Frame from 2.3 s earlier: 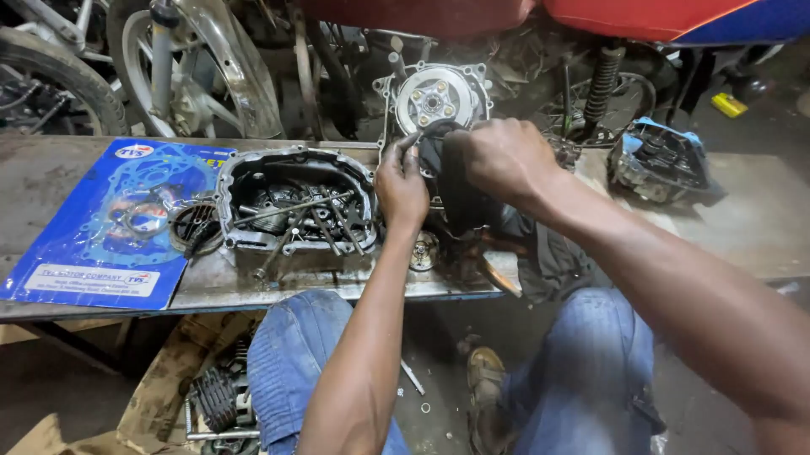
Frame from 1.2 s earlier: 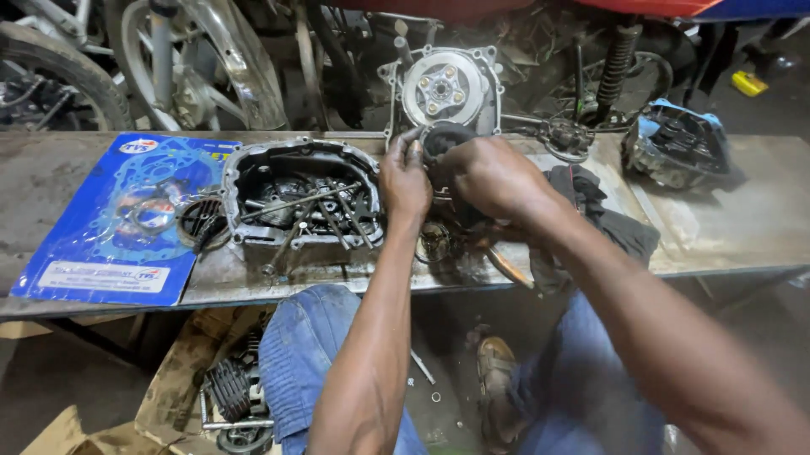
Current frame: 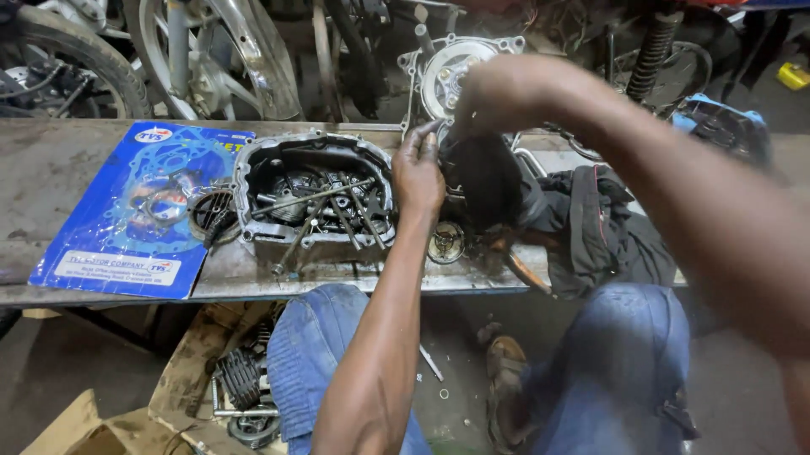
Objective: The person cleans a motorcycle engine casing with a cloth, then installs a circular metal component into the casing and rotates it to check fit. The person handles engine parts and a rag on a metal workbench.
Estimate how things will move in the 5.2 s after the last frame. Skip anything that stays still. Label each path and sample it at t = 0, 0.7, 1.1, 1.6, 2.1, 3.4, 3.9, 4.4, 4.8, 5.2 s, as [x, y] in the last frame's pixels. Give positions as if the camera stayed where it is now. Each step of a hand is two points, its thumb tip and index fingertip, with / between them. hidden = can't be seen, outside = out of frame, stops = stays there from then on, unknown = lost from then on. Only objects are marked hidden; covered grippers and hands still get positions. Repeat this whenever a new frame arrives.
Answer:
dark grey cloth rag: [551, 212] [592, 235] [588, 234] [586, 227] [612, 201] stops
thin metal scraper tool: hidden hidden [542, 115] [533, 178] [501, 151] [458, 163] [473, 174] [453, 173] [471, 167] [475, 161]
left hand: [434, 140]/[440, 121] [435, 139]/[446, 122] [423, 148]/[433, 139] [512, 202]/[488, 203] [457, 188]/[445, 186] [434, 135]/[435, 125] [408, 145]/[424, 149] [424, 155]/[434, 168] [428, 153]/[431, 150] [432, 147]/[431, 149]
right hand: [470, 131]/[454, 138] [492, 156]/[476, 162] [539, 181]/[531, 185] [537, 194]/[525, 177] [525, 171]/[504, 159] [467, 197]/[452, 181] [484, 200]/[474, 178] [482, 196]/[473, 191] [499, 177]/[487, 169] [490, 164]/[482, 161]

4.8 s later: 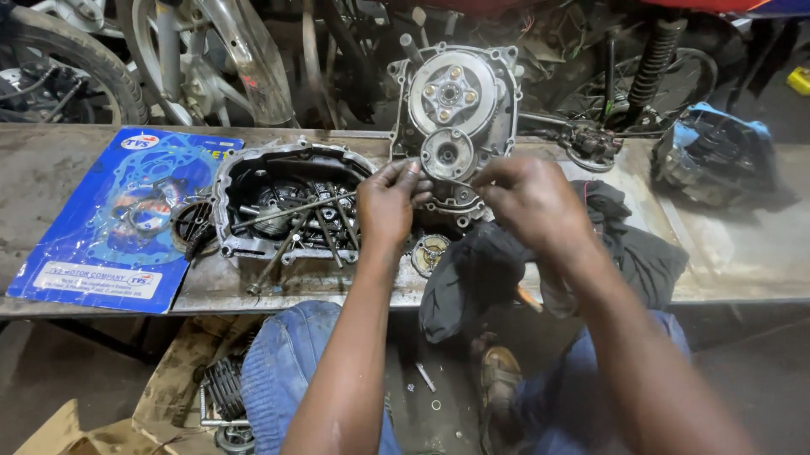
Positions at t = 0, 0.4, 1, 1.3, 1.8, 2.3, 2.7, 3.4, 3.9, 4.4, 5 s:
dark grey cloth rag: [589, 246] [589, 246] [589, 246] [589, 246] [589, 246] [528, 260] [572, 249] stops
thin metal scraper tool: [456, 183] [460, 176] [440, 180] [443, 183] [435, 238] [518, 210] hidden hidden [472, 185] [464, 174] [455, 160]
left hand: [414, 166]/[418, 162] [419, 159]/[419, 160] [421, 155]/[421, 157] [420, 155]/[421, 157] [425, 216]/[421, 214] [462, 284]/[460, 277] [428, 181]/[421, 175] [422, 169]/[427, 158] [418, 172]/[423, 174] [416, 166]/[419, 163] [417, 155]/[420, 148]
right hand: [485, 194]/[473, 185] [476, 180]/[468, 177] [452, 193]/[448, 182] [450, 197]/[448, 185] [455, 258]/[448, 247] [531, 228]/[525, 221] [519, 159]/[520, 177] [470, 154]/[465, 160] [486, 198]/[482, 186] [479, 144]/[477, 158] [466, 157]/[452, 153]

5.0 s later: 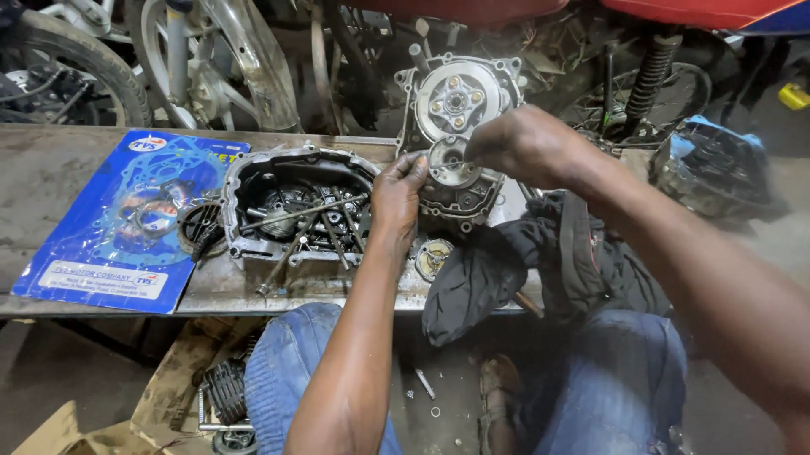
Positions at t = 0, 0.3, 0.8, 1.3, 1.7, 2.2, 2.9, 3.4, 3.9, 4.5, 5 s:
thin metal scraper tool: [463, 164] [481, 172] [458, 153] [460, 172] [450, 172] [468, 177] [445, 206] [447, 210] [462, 218] stops
left hand: [425, 160]/[428, 153] [413, 152]/[424, 153] [423, 164]/[424, 153] [426, 163]/[426, 152] [427, 161]/[429, 149] [428, 162]/[429, 155] [408, 176]/[406, 178] [424, 188]/[412, 209] [451, 255]/[441, 265] [448, 242]/[447, 223] [445, 217]/[439, 209]
right hand: [474, 162]/[460, 158] [483, 169]/[470, 166] [481, 164]/[478, 169] [480, 176]/[474, 177] [465, 187]/[451, 173] [474, 190]/[472, 178] [473, 231]/[468, 222] [477, 229]/[470, 219] [480, 227]/[476, 216] stops

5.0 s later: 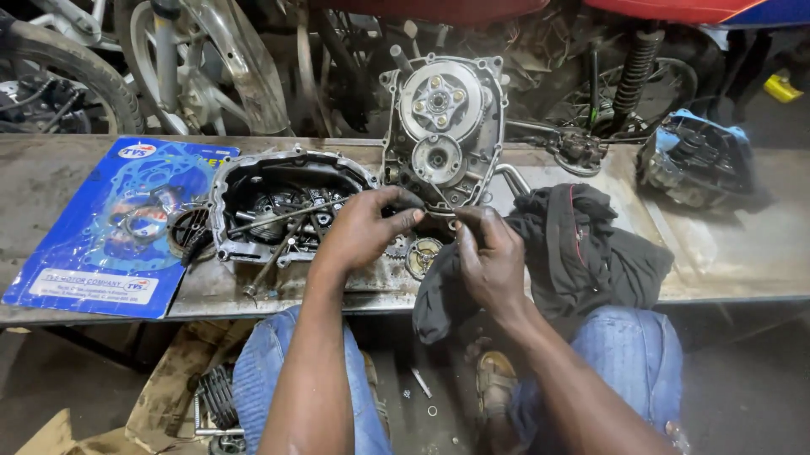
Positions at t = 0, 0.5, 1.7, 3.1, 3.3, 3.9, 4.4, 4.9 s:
thin metal scraper tool: [439, 212] [428, 177] [438, 161] hidden hidden [429, 165] [485, 211] [492, 296]
left hand: [425, 215]/[421, 208] [414, 163]/[412, 158] [408, 154]/[410, 139] [408, 152]/[411, 139] [407, 152]/[412, 139] [410, 163]/[412, 151] [426, 153]/[414, 133] [409, 261]/[406, 270]
right hand: [461, 225]/[456, 213] [450, 199]/[437, 182] [449, 182]/[438, 168] [445, 179]/[429, 171] [437, 186]/[425, 173] [433, 191]/[426, 163] [490, 228]/[490, 206] [506, 318]/[504, 307]

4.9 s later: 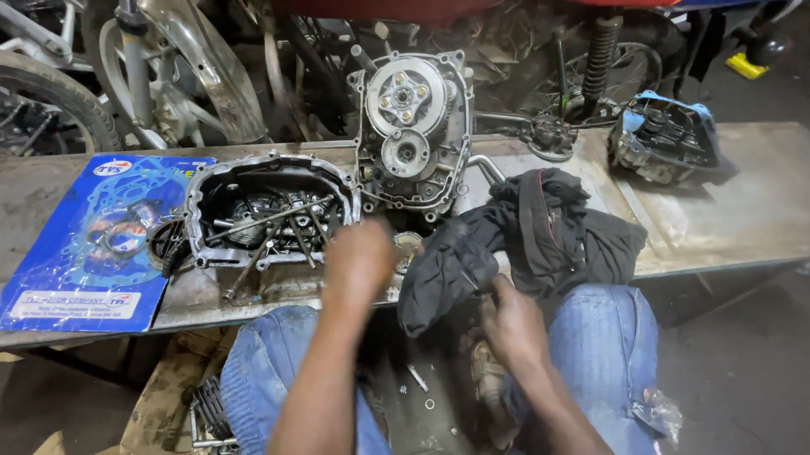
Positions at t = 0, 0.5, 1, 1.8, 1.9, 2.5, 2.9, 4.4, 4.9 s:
dark grey cloth rag: [525, 240] [516, 223] [483, 216] [488, 216] [489, 219] [486, 221] [480, 223] [501, 216] [507, 206]
thin metal scraper tool: [472, 281] [482, 229] [418, 181] [409, 163] hidden hidden hidden hidden hidden
left hand: [388, 252]/[386, 262] [432, 181]/[429, 177] [394, 160]/[371, 152] [387, 152]/[390, 144] [386, 151]/[389, 142] [381, 153]/[381, 147] [383, 157]/[386, 149] [388, 163]/[390, 152] [390, 159]/[391, 139]
right hand: [487, 301]/[485, 290] [504, 259]/[493, 242] [452, 204]/[440, 201] [435, 175]/[416, 176] [444, 168]/[426, 176] [441, 168]/[426, 180] [446, 174]/[426, 181] [425, 185]/[408, 170] [426, 170]/[412, 166]

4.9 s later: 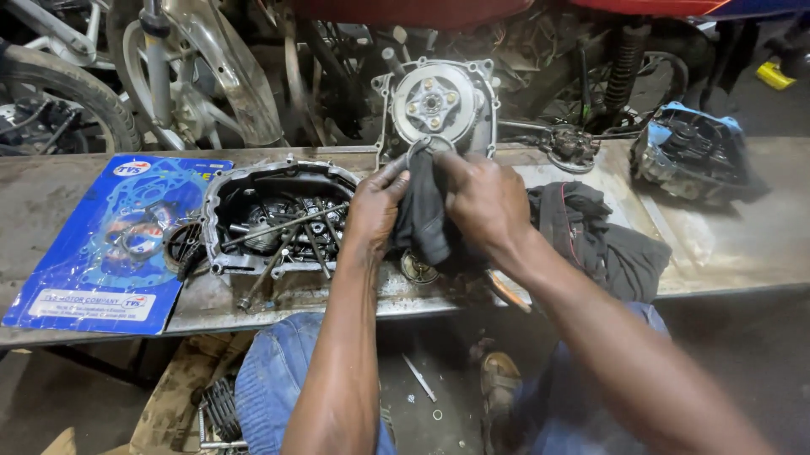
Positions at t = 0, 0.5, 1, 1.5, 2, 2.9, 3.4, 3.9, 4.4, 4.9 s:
dark grey cloth rag: [538, 227] [518, 221] [538, 233] [533, 244] [514, 232] [573, 244] [557, 243] [575, 228] [585, 253] [580, 249]
engine casing with clutch: [435, 126] [478, 116] [506, 121] [493, 137] [487, 133] [488, 143] stops
thin metal scraper tool: hidden hidden [505, 155] [480, 173] [504, 165] hidden hidden hidden hidden hidden
round metal cover plate: [419, 265] [419, 265] [419, 265] [419, 265] [419, 265] [419, 265] [419, 265] [434, 263] [453, 255] [457, 234]
round metal rotor cup: [429, 152] [502, 116] [502, 134] [484, 152] stops
left hand: [415, 174]/[417, 153] [463, 175]/[464, 165] [491, 111]/[488, 113] [465, 142]/[458, 150] [462, 146]/[474, 129] [465, 218]/[467, 213] [505, 203]/[514, 224] [410, 265]/[421, 243] [456, 247]/[442, 221] [427, 224]/[452, 202]
right hand: [453, 185]/[437, 180] [523, 147]/[503, 134] [528, 172]/[507, 160] [506, 191]/[488, 181] [523, 203]/[507, 181] [490, 262]/[472, 247] [512, 257]/[510, 235] [659, 198]/[669, 205] [534, 235]/[536, 219] [495, 221]/[499, 210]

